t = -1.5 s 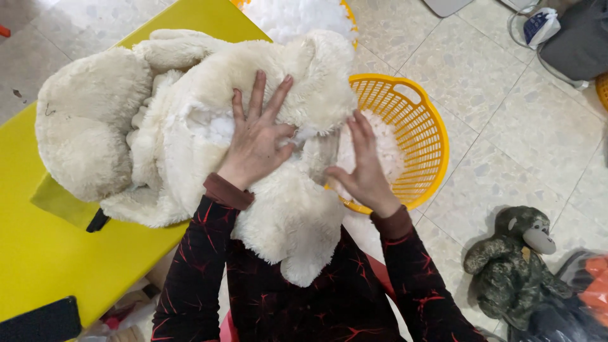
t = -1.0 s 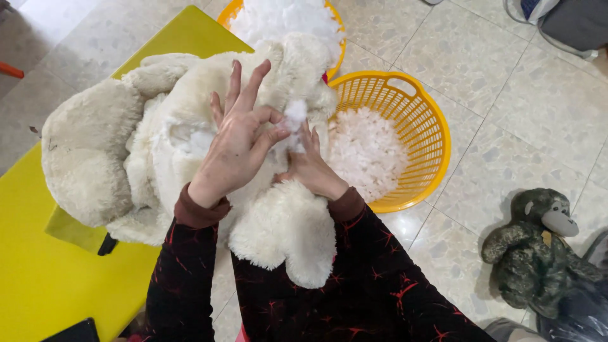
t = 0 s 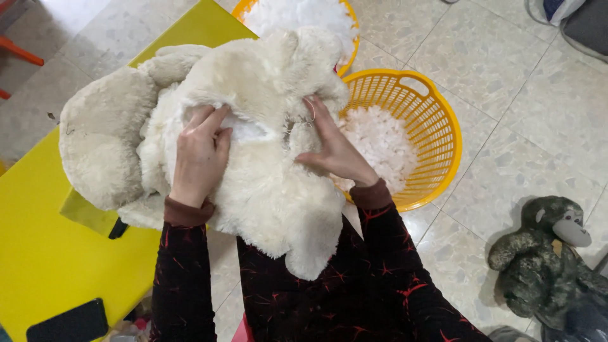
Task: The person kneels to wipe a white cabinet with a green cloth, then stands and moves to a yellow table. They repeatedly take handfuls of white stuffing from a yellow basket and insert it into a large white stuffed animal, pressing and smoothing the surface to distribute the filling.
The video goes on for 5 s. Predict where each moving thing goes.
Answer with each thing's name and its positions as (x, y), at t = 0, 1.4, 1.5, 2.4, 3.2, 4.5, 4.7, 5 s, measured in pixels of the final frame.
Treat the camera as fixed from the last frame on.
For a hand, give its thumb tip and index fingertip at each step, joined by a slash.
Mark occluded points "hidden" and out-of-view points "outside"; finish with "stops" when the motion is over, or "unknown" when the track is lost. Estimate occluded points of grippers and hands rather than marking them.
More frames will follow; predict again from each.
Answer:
large white stuffed animal: (219, 143) (208, 149) (211, 147) (213, 136) (211, 146) (204, 148) stops
left hand: (229, 131)/(228, 110) (211, 143)/(208, 137) (225, 139)/(205, 125) (410, 156)/(436, 109) (213, 133)/(214, 123) (230, 127)/(224, 122) (211, 138)/(210, 131) (199, 138)/(197, 127)
right hand: (297, 155)/(310, 98) (237, 161)/(243, 84) (237, 163)/(236, 87) (237, 164)/(238, 90) (233, 169)/(218, 104) (236, 163)/(230, 85) (234, 165)/(231, 84) (226, 167)/(217, 94)

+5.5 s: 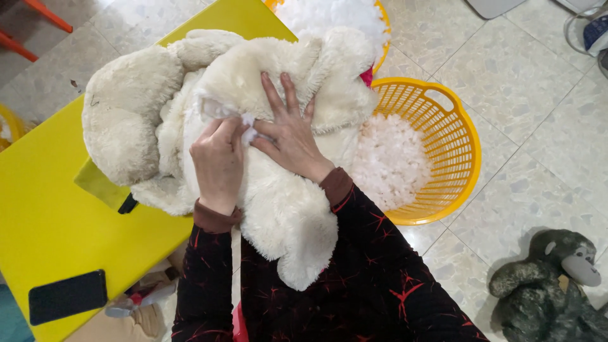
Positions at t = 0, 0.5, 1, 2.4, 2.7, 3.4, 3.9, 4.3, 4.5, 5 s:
large white stuffed animal: (233, 133) (240, 131) (234, 133) (223, 145) (223, 145) (222, 148) (223, 144) stops
tuft of white stuffing: (248, 125) (421, 127) hidden hidden hidden hidden hidden hidden hidden hidden
tuft of white stuffing: hidden hidden hidden (295, 124) (400, 130) hidden hidden hidden hidden hidden
tuft of white stuffing: hidden hidden hidden hidden hidden hidden (288, 124) (298, 122) (301, 125) (332, 135)
left hand: (243, 125)/(241, 121) (411, 124)/(407, 115) (287, 132)/(267, 96) (277, 175)/(240, 88) (267, 144)/(242, 85) (269, 167)/(239, 92) (291, 162)/(277, 83) (297, 160)/(277, 85) (297, 157)/(278, 84) (288, 132)/(293, 107)
right hand: (252, 143)/(256, 136) (258, 144)/(259, 122) (255, 140)/(263, 115) (306, 114)/(304, 107) (406, 136)/(408, 122) (280, 153)/(276, 134) (298, 134)/(289, 126) (304, 130)/(302, 126) (306, 132)/(307, 119) (337, 141)/(338, 124)

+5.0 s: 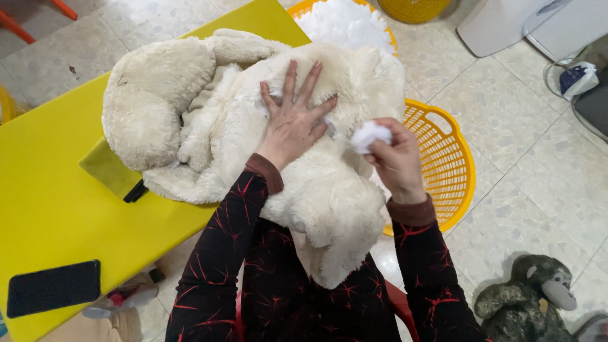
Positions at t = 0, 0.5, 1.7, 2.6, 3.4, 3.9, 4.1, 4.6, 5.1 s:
tuft of white stuffing: hidden hidden hidden hidden (297, 125) (443, 148) hidden hidden hidden
left hand: (327, 130)/(336, 107) (334, 154)/(336, 101) (316, 167)/(306, 90) (318, 165)/(283, 79) (321, 159)/(292, 83) (321, 167)/(291, 83) (320, 166)/(291, 81) (320, 163)/(292, 82) (300, 128)/(312, 92)
right hand: (372, 143)/(375, 126) (417, 168)/(427, 146) (395, 118)/(393, 112) (302, 136)/(298, 109) (301, 134)/(293, 107) (433, 156)/(452, 130) (404, 157)/(419, 130) (310, 131)/(308, 126) (319, 125)/(318, 122)

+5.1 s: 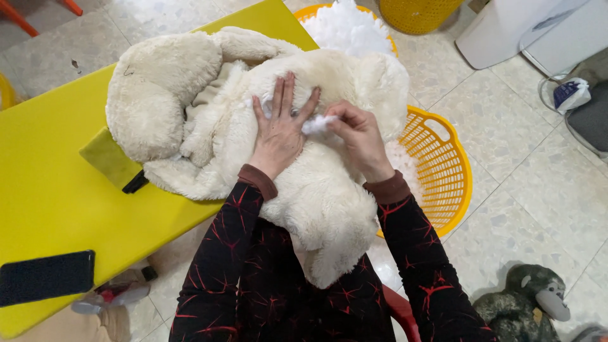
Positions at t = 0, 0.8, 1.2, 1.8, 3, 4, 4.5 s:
large white stuffed animal: (266, 131) (269, 133) (263, 129) (268, 130) (278, 132) (281, 137) (275, 145)
tuft of white stuffing: hidden hidden hidden (324, 121) (377, 115) hidden hidden
left hand: (305, 125)/(319, 89) (325, 165)/(287, 76) (320, 164)/(281, 78) (330, 139)/(303, 74) (324, 119)/(328, 116) (293, 142)/(291, 108) (313, 162)/(305, 95)
right hand: (326, 122)/(325, 119) (333, 147)/(323, 136) (311, 139)/(309, 134) (332, 109)/(329, 113) (395, 111)/(392, 108) (316, 130)/(320, 106) (314, 133)/(307, 120)

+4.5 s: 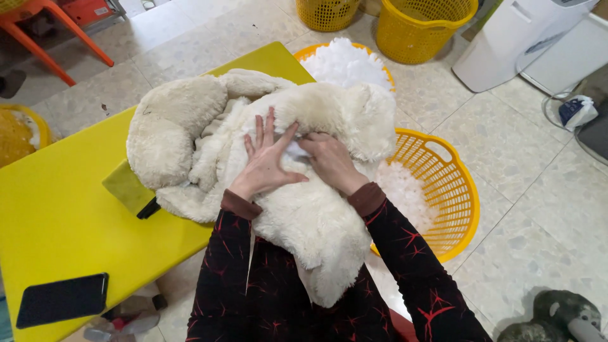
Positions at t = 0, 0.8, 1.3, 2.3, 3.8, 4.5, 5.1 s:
large white stuffed animal: (271, 169) (270, 166) (265, 166) (261, 156) (267, 165) stops
tuft of white stuffing: hidden hidden hidden hidden (308, 157) (404, 154) hidden
left hand: (306, 183)/(297, 123) (293, 180)/(294, 121) (301, 175)/(296, 129) (314, 187)/(303, 127) (318, 179)/(302, 122) (321, 177)/(301, 123) (317, 183)/(298, 123)
right hand: (307, 157)/(300, 145) (361, 143)/(361, 130) (326, 130)/(318, 119) (314, 163)/(306, 142) (314, 157)/(308, 150) (413, 146)/(409, 142) (345, 170)/(342, 153)

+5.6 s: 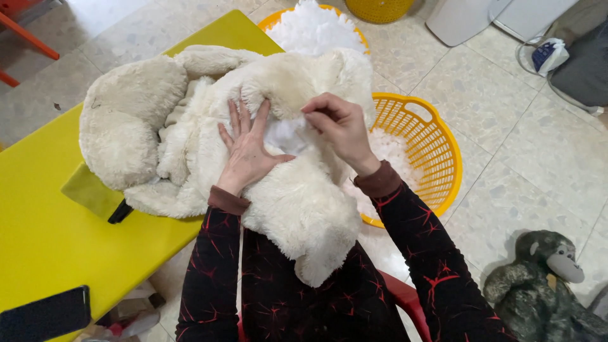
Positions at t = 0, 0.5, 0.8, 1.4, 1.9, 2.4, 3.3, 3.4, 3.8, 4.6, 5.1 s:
large white stuffed animal: (237, 147) (235, 149) (239, 146) (231, 135) (239, 146) (238, 134) (240, 146) (240, 144) (242, 143) (237, 137) (248, 136)
tuft of white stuffing: hidden hidden hidden hidden (269, 126) (434, 129) hidden hidden hidden hidden hidden
tuft of white stuffing: hidden hidden hidden hidden hidden hidden hidden (288, 137) (278, 129) hidden hidden
left hand: (295, 160)/(265, 102) (295, 158)/(262, 99) (292, 163)/(262, 100) (297, 143)/(286, 124) (269, 125)/(269, 119) (429, 140)/(431, 108) (290, 143)/(284, 137) (282, 136)/(281, 131) (272, 128)/(270, 120) (416, 177)/(425, 133) (262, 132)/(253, 119)
right hand: (310, 117)/(306, 113) (281, 143)/(276, 127) (312, 125)/(303, 116) (323, 175)/(342, 124) (288, 174)/(303, 110) (287, 166)/(298, 112) (290, 179)/(300, 112) (288, 180)/(301, 111) (286, 182)/(301, 111) (281, 183)/(293, 119) (280, 179)/(301, 109)

